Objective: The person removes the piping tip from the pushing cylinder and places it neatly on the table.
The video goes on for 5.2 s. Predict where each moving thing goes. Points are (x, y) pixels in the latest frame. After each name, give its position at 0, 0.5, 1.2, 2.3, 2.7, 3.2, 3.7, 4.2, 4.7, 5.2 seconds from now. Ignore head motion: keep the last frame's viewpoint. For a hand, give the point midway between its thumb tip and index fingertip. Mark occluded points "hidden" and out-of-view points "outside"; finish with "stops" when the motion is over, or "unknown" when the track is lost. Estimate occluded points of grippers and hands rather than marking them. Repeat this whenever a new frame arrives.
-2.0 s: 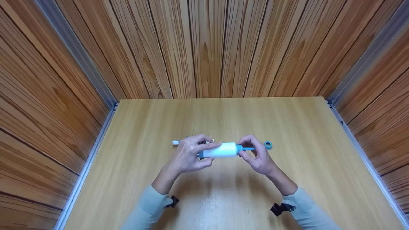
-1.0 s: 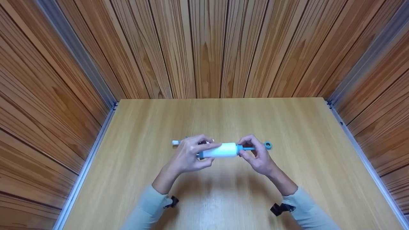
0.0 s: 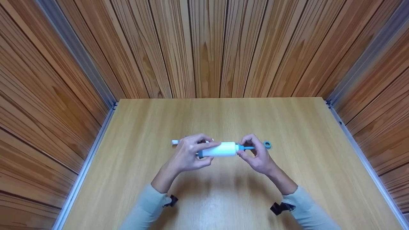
white piping syringe cylinder with plunger: (216, 149) (216, 149) (214, 147) (205, 143) (203, 145) (201, 149) (199, 154) (198, 157) stops
left hand: (220, 152) (219, 150) (218, 149) (208, 145) (206, 148) (204, 150) (202, 155) (200, 157) stops

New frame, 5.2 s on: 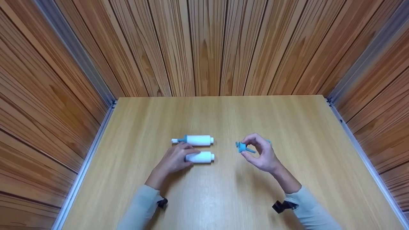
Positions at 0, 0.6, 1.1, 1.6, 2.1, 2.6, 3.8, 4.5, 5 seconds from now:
blue screw collar ring: (242, 147) (242, 147) (242, 144) (243, 143) (241, 143) (240, 142) (230, 142) (226, 143) (225, 144)
long blue piping tip: (250, 150) (249, 150) (250, 147) (251, 147) (248, 147) (247, 145) (237, 143) (234, 145) (232, 145)
left hand: (199, 158) (200, 158) (199, 157) (202, 153) (204, 148) (210, 145) (223, 142) (227, 144) (227, 145)
right hand: (244, 148) (244, 148) (244, 145) (246, 145) (244, 144) (243, 144) (233, 143) (230, 145) (229, 145)

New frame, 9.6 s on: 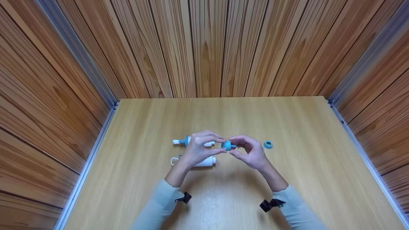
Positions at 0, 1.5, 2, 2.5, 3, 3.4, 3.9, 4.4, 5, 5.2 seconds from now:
blue screw collar ring: (228, 146) (231, 145) (237, 143) (242, 143) (251, 144) (259, 144) (269, 142) (271, 145) (272, 150) (273, 152)
long blue piping tip: (232, 146) (226, 146) (227, 145) (227, 144) (231, 143) (237, 142) (245, 141) (249, 146) (249, 151) (248, 152)
left hand: (229, 147) (227, 146) (224, 145) (225, 145) (229, 144) (235, 143) (244, 142) (248, 147) (249, 152) (248, 154)
right hand: (233, 147) (235, 146) (240, 144) (246, 144) (255, 145) (263, 145) (274, 144) (276, 147) (277, 152) (277, 153)

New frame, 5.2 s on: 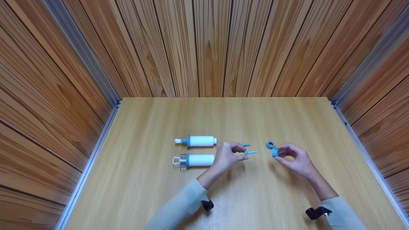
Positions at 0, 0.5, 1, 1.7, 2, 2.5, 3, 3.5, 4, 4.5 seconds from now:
blue screw collar ring: (275, 153) (275, 157) (276, 160) (277, 163) stops
long blue piping tip: (251, 153) (250, 156) (248, 159) (247, 162) stops
left hand: (250, 154) (249, 158) (248, 160) (246, 162) (246, 163) (246, 163) (246, 162) (246, 158) (242, 153) (229, 149)
right hand: (279, 154) (279, 158) (280, 162) (280, 166) (280, 166) (279, 166) (279, 167) (279, 163) (280, 158) (285, 154)

